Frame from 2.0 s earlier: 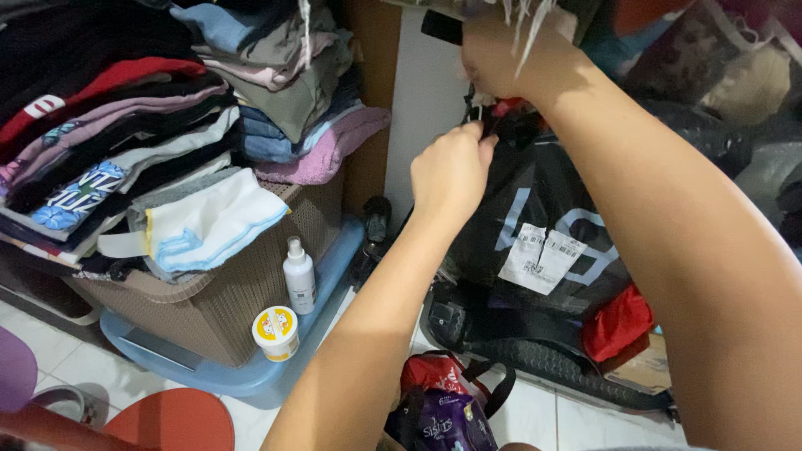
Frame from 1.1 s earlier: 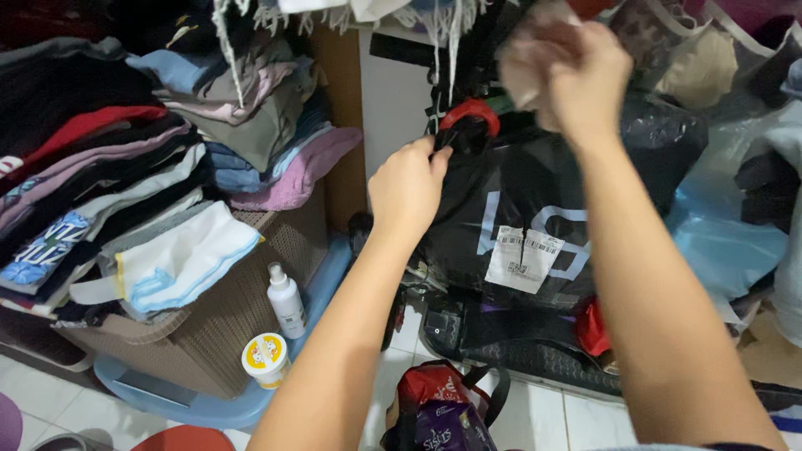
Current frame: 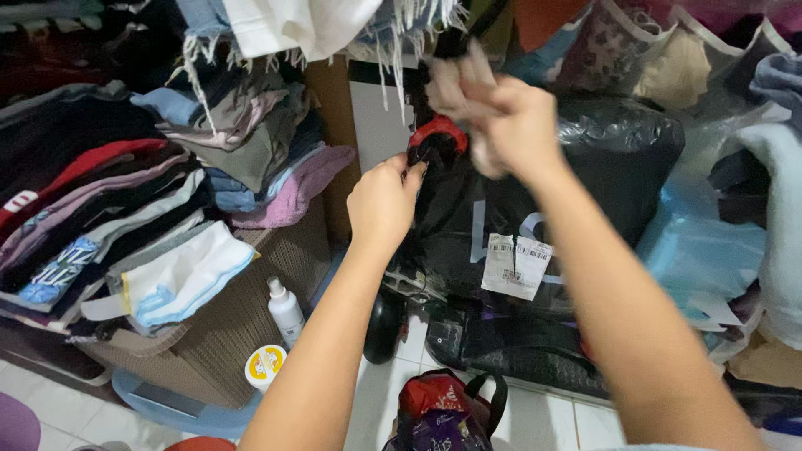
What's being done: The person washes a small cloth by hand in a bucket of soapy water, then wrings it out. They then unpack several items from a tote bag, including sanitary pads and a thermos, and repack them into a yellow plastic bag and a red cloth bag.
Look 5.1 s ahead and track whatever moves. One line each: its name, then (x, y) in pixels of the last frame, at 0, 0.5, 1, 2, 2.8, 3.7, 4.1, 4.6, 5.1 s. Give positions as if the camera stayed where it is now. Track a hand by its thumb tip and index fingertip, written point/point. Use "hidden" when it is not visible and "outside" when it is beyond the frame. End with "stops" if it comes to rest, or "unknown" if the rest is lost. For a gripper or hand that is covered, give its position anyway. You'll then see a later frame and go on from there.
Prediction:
small beige cloth: (464, 103) (461, 114) (498, 43) (486, 81) (382, 66) (376, 96) (471, 123) (442, 165) (449, 157)
left hand: (422, 165)/(407, 171) (423, 164)/(408, 171) (424, 169)/(408, 176) (422, 163)/(407, 170) (415, 168)/(404, 178) (413, 168)/(403, 172) (422, 169)/(407, 183) (415, 182)/(402, 186) (416, 194)/(405, 198)
right hand: (486, 120)/(474, 90) (465, 116)/(466, 101) (499, 17)/(500, 13) (482, 70)/(485, 41) (387, 62)/(395, 58) (399, 98)/(370, 93) (501, 95)/(477, 85) (441, 186)/(457, 152) (445, 174)/(462, 143)

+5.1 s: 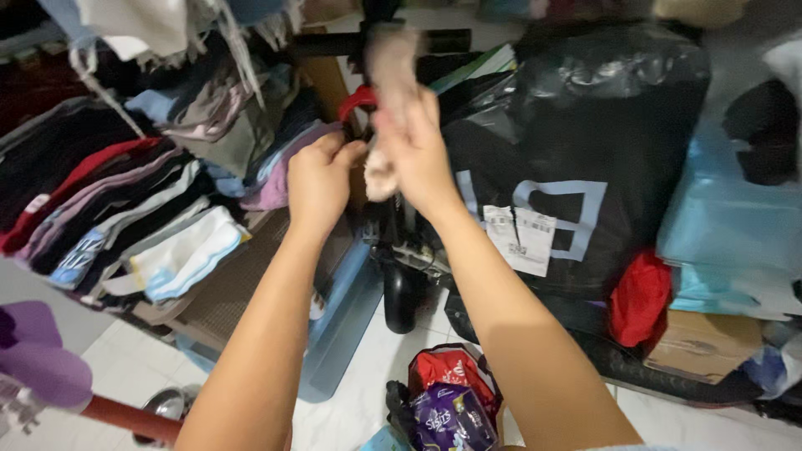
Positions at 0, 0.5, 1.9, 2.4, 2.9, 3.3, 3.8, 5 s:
small beige cloth: (388, 100) (411, 177) (402, 216) (403, 286) (436, 270) (589, 360) (647, 377) outside
left hand: (358, 145)/(351, 150) (359, 143)/(354, 142) (337, 291)/(338, 287) (357, 319)/(363, 315) (399, 306)/(412, 298) (564, 358)/(562, 324) (653, 395)/(648, 379) outside
right hand: (384, 121)/(404, 82) (408, 166)/(414, 153) (404, 242)/(401, 231) (421, 293)/(407, 279) (456, 276)/(445, 262) (626, 365)/(621, 357) (674, 372)/(670, 362) outside

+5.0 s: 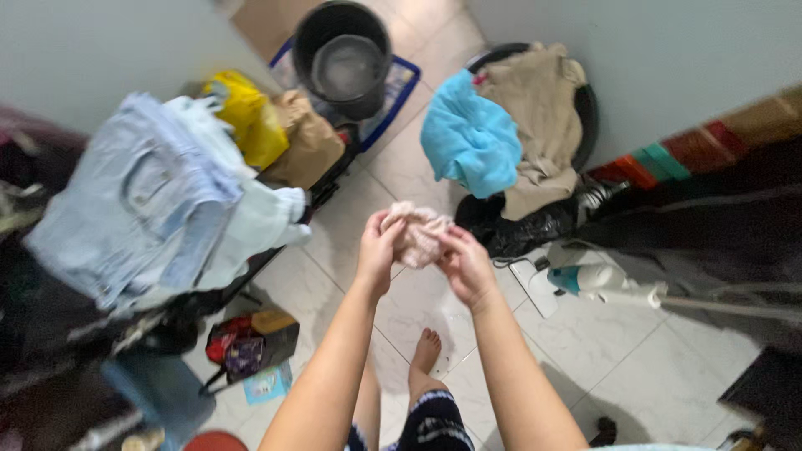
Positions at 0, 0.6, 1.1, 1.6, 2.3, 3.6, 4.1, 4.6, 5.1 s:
small beige cloth: (416, 234) (451, 155) (435, 167) (428, 183) (390, 200) (368, 233) (387, 232) (367, 244) (371, 256)
left hand: (400, 221)/(396, 211) (426, 141)/(416, 138) (423, 158)/(414, 154) (411, 197)/(411, 186) (391, 229)/(385, 213) (367, 226)/(377, 227) (379, 241)/(373, 247) (360, 237)/(374, 237) (354, 251)/(363, 253)
right hand: (444, 234)/(443, 225) (484, 157)/(482, 146) (461, 169)/(460, 157) (445, 182)/(446, 172) (412, 207)/(399, 191) (365, 239)/(371, 237) (387, 243)/(385, 227) (351, 258)/(356, 252) (370, 244)/(375, 241)

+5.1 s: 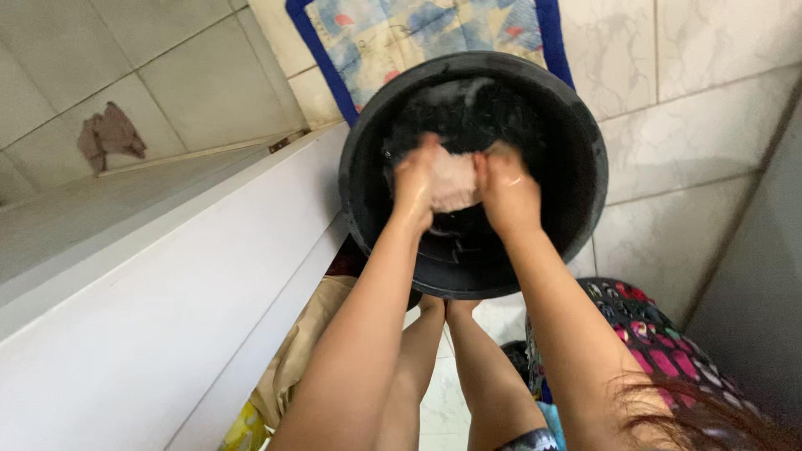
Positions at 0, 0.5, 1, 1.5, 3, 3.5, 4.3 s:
small beige cloth: (454, 179) (476, 172) (463, 188) (462, 172) (471, 196) (468, 174) (494, 173)
left hand: (425, 142)/(436, 151) (439, 154)/(471, 164) (470, 156)/(491, 167) (433, 217)/(440, 178) (468, 159)/(481, 176) (436, 143)/(453, 150) (496, 128)/(525, 144)
right hand: (475, 160)/(485, 159) (480, 180)/(489, 161) (446, 214)/(458, 210) (484, 217)/(466, 175) (426, 231)/(449, 225) (496, 167)/(509, 152) (458, 198)/(481, 198)

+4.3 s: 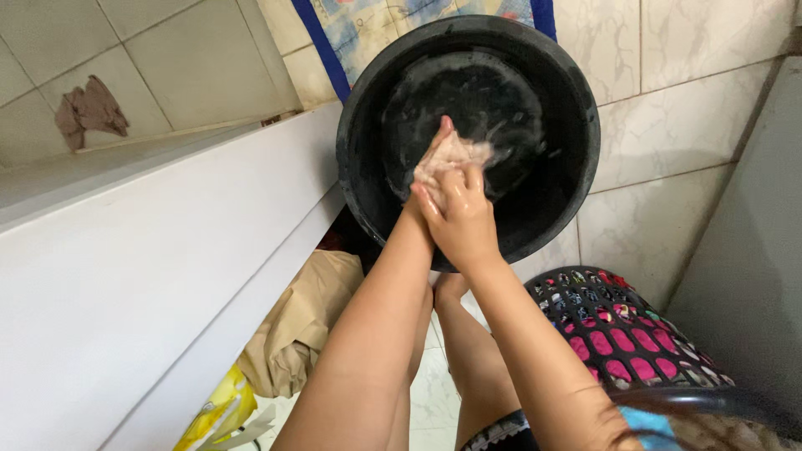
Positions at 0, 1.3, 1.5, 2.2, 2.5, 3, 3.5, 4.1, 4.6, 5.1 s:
small beige cloth: (451, 160) (535, 144) (566, 132) (596, 95) (566, 90) (596, 78) (608, 88) hidden hidden hidden
left hand: (448, 116)/(480, 129) (502, 159)/(477, 96) (530, 139)/(525, 87) (548, 95)/(550, 94) (521, 55)/(560, 60) (575, 38)/(593, 56) (625, 33)/(599, 53) (717, 215)/(703, 222) (619, 236)/(623, 223) (555, 242)/(552, 240)
right hand: (417, 190)/(439, 186) (524, 196)/(551, 141) (591, 156)/(608, 127) (648, 59)/(631, 2) (559, 83)/(588, 14) (623, 42)/outside (601, 52)/(607, 48) (564, 113)/(524, 129) (519, 160)/(500, 152) (500, 154)/(497, 152)

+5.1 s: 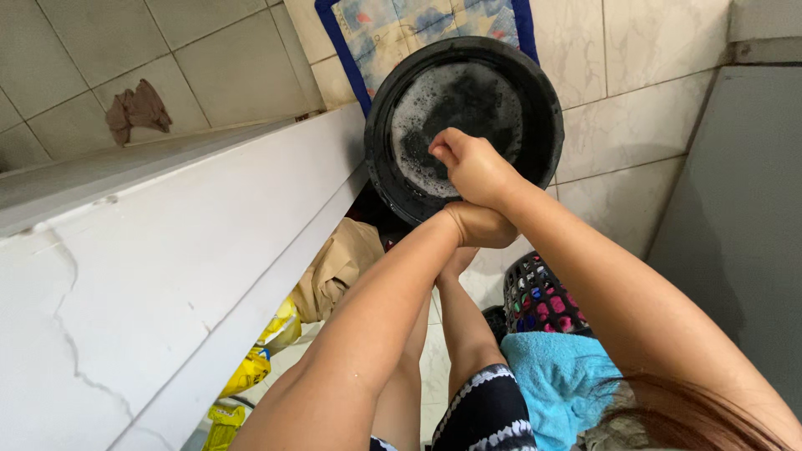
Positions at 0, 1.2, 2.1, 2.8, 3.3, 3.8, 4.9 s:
small beige cloth: hidden (644, 215) outside outside outside outside outside
left hand: (501, 221)/(500, 219) (665, 272)/(618, 231) outside outside outside outside (67, 437)/(37, 434)
right hand: (435, 149)/(435, 148) (740, 215)/(716, 178) outside outside outside outside (82, 437)/(87, 429)

